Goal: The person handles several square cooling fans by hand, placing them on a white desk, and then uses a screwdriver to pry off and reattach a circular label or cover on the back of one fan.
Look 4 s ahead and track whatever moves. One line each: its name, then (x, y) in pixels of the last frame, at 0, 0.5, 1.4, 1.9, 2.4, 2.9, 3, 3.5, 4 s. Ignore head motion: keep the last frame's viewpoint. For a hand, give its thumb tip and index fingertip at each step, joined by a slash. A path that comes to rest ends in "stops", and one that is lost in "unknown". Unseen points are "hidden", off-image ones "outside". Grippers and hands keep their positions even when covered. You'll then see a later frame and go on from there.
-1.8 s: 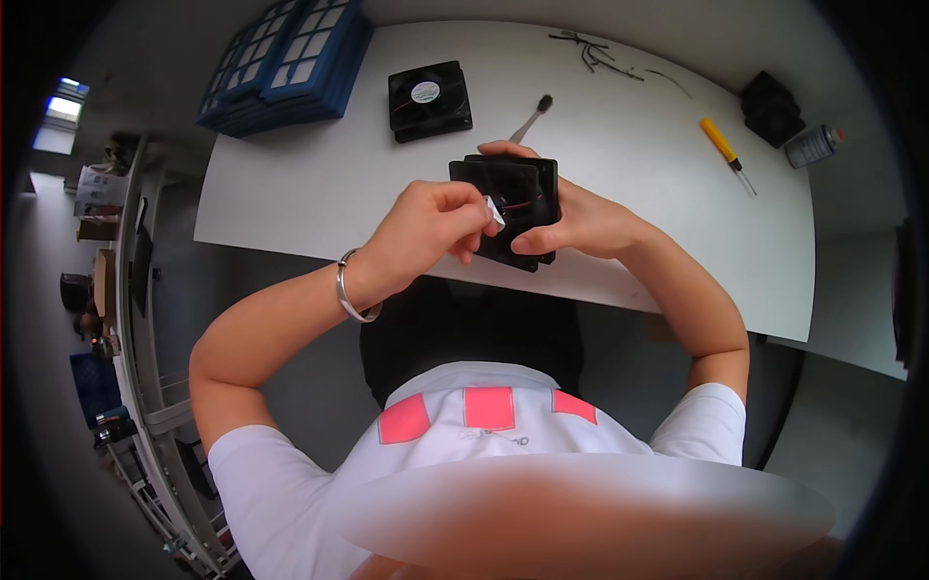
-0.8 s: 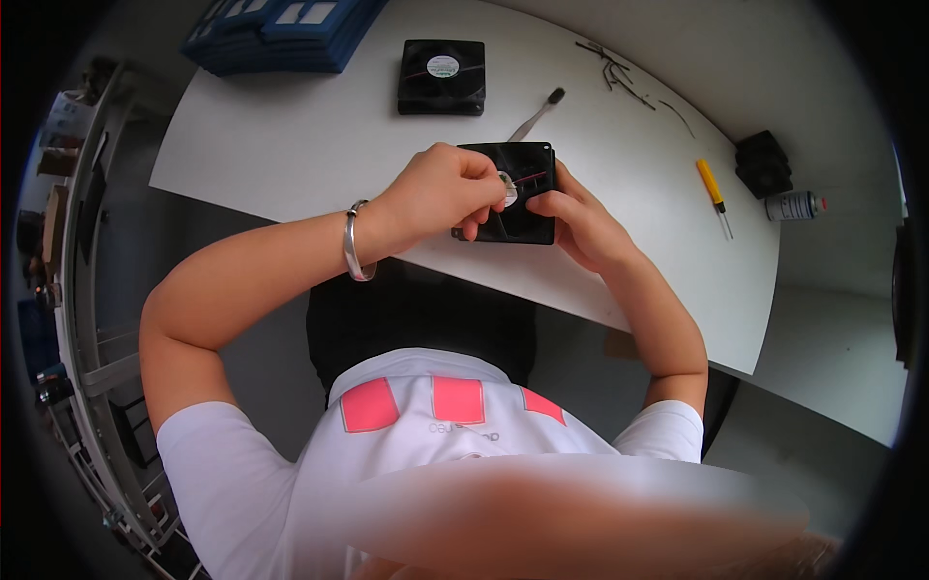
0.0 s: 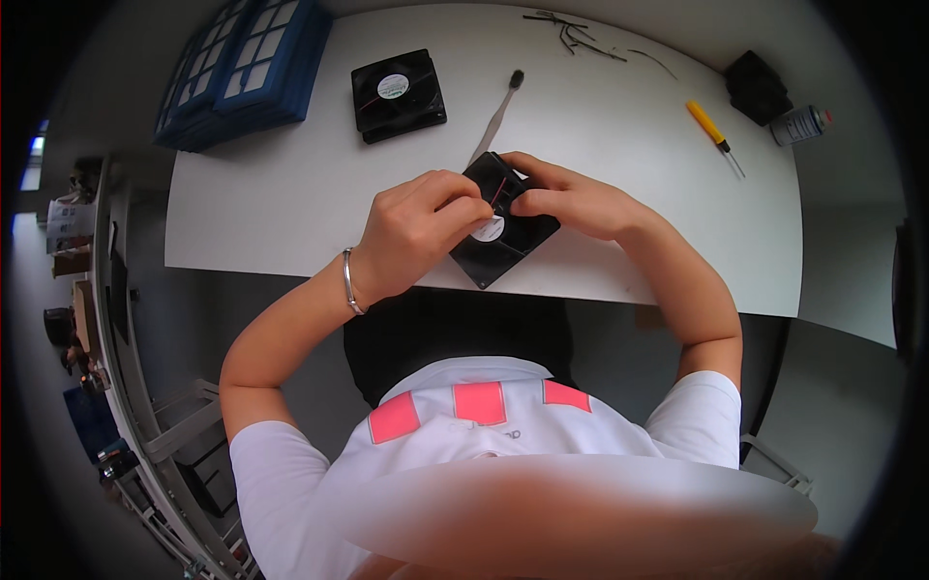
black square cooling fan: (491, 220) (489, 229) (484, 223) (482, 227) (482, 230) (490, 236) (493, 231) (508, 231) (495, 239)
round white fan label sticker: (489, 228) (489, 236) (491, 229) (489, 238) (488, 241) (493, 246) (500, 240) (508, 239) (493, 246)
left hand: (476, 221)/(484, 211) (467, 232)/(478, 224) (485, 230)/(496, 201) (466, 237)/(485, 224) (461, 239)/(481, 233) (470, 255)/(483, 244) (475, 254)/(488, 242) (486, 284)/(497, 247) (464, 291)/(483, 257)

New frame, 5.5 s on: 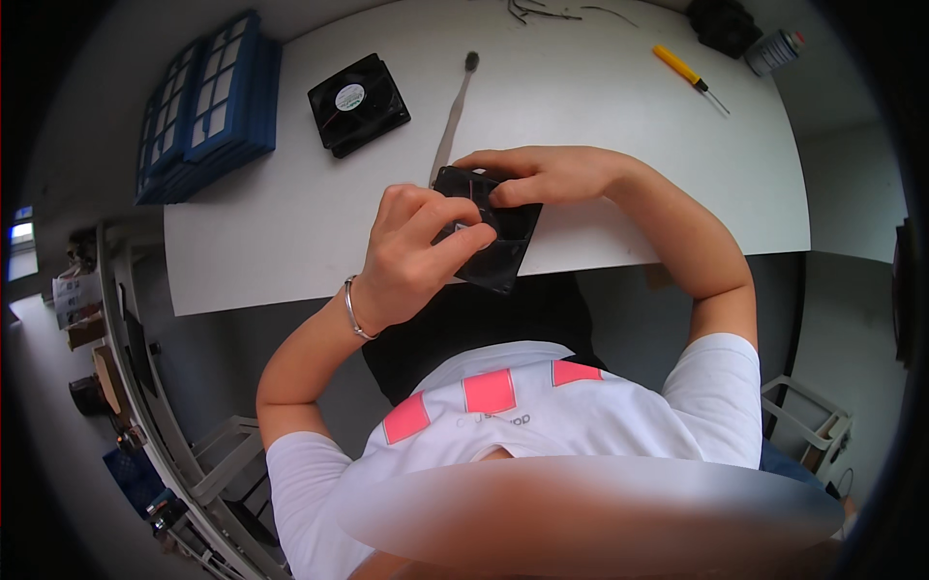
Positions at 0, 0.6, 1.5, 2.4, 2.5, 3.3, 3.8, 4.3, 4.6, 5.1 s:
round white fan label sticker: (464, 229) (475, 245) (467, 240) (470, 237) (471, 239) (471, 240) (465, 238) (459, 241) (461, 241) (470, 240)
left hand: (473, 248)/(480, 229) (464, 258)/(472, 254) (456, 252)/(460, 250) (455, 249)/(466, 245) (450, 256)/(466, 249) (485, 271)/(445, 244) (467, 245)/(452, 250) (450, 248)/(437, 250) (454, 251)/(440, 250) (469, 254)/(452, 251)
right hand: (496, 199)/(461, 171) (501, 211)/(455, 173) (501, 211)/(452, 174) (507, 212)/(455, 174) (508, 212)/(454, 176) (495, 220)/(457, 178) (500, 218)/(460, 173) (500, 213)/(462, 170) (499, 213)/(463, 170) (500, 221)/(465, 178)

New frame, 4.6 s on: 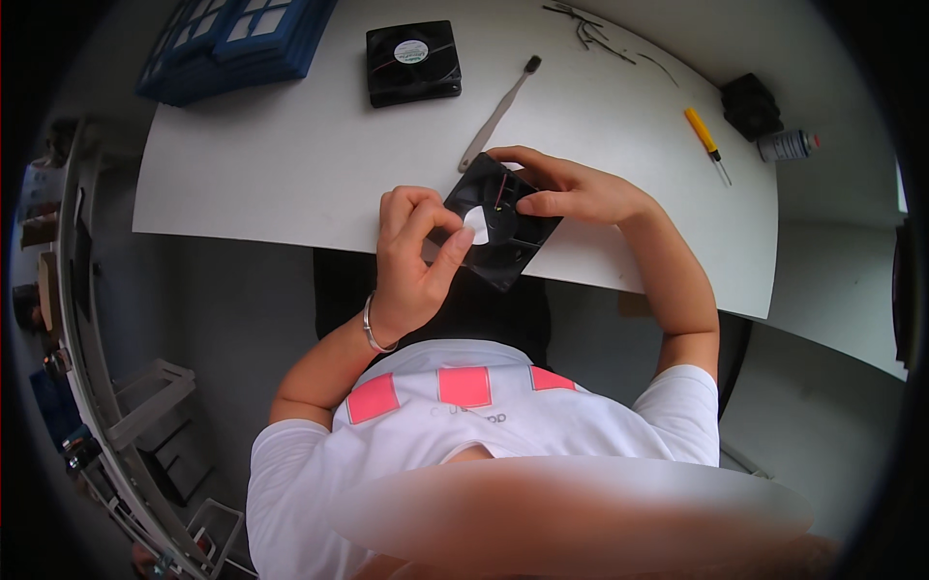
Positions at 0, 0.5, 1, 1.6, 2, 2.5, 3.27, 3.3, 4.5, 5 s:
black square cooling fan: (495, 220) (504, 221) (509, 221) (507, 224) (504, 225) (487, 225) (516, 220) (516, 219) (518, 225) (518, 228)
round white fan label sticker: (476, 225) (486, 226) (496, 222) (497, 227) (493, 228) (482, 235) (515, 228) (514, 226) (527, 236) (523, 240)
yellow-handled screwdriver: (708, 144) (708, 144) (708, 144) (708, 144) (708, 144) (708, 144) (708, 144) (708, 144) (707, 112) (609, 197)
left hand: (468, 233)/(451, 228) (481, 240)/(464, 232) (497, 238)/(476, 228) (495, 242)/(477, 234) (491, 241)/(473, 234) (477, 239)/(468, 217) (483, 246)/(486, 208) (485, 244)/(489, 200) (502, 283)/(512, 225) (495, 284)/(508, 229)
right hand: (519, 209)/(488, 160) (519, 217)/(487, 168) (514, 207)/(495, 177) (522, 214)/(494, 180) (529, 201)/(492, 178) (514, 215)/(483, 172) (538, 207)/(503, 167) (535, 206)/(501, 166) (696, 100)/(686, 108) (579, 185)/(585, 197)

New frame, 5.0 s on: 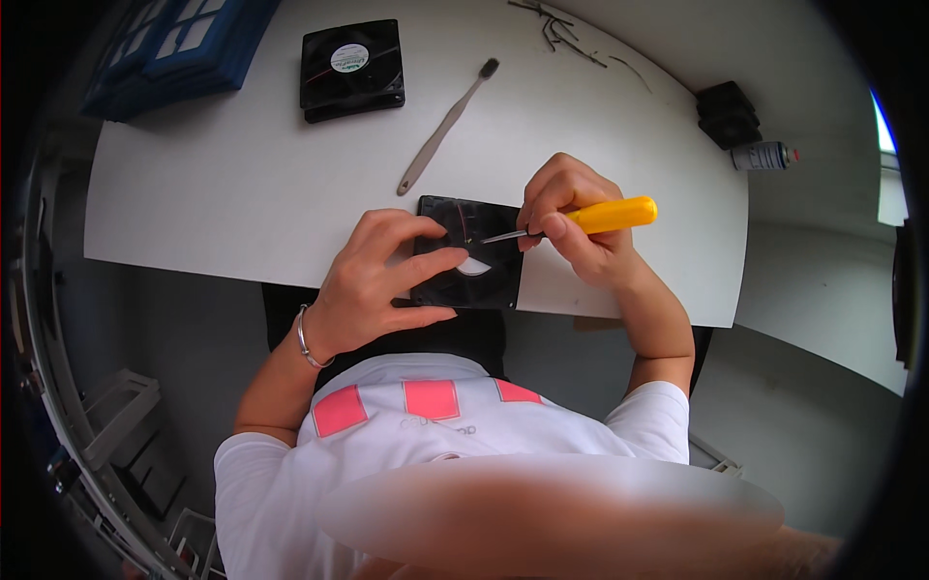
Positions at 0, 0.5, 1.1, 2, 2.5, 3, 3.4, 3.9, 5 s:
yellow-handled screwdriver: (569, 223) (542, 293) (538, 302) (542, 289) (537, 298) stops
right hand: (535, 216)/(542, 226) (500, 282)/(513, 280) (498, 294)/(508, 288) (505, 282)/(515, 277) (497, 288)/(508, 284) (497, 293)/(510, 287) stops

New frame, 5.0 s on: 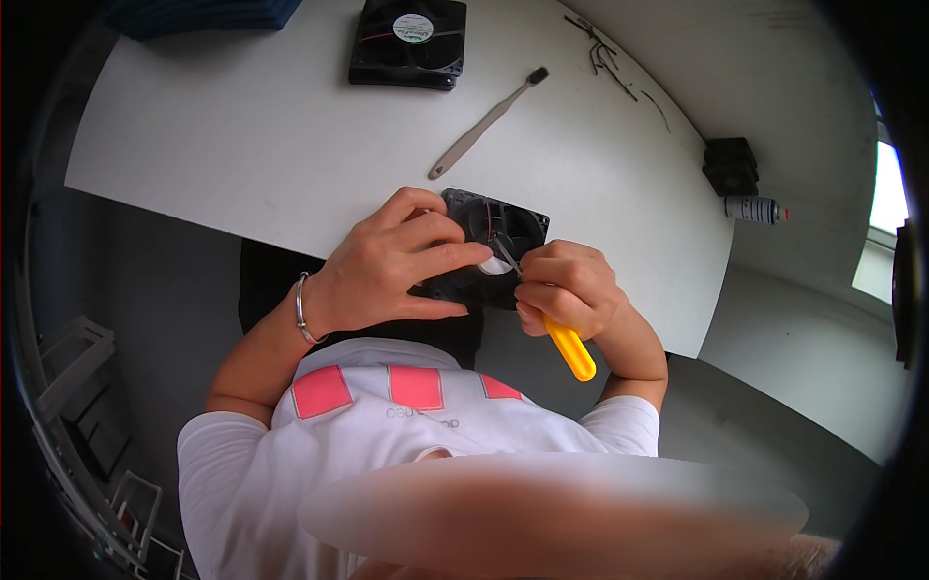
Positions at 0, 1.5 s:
yellow-handled screwdriver: (544, 307) (578, 273)
right hand: (507, 297)/(522, 294) (552, 249)/(556, 254)

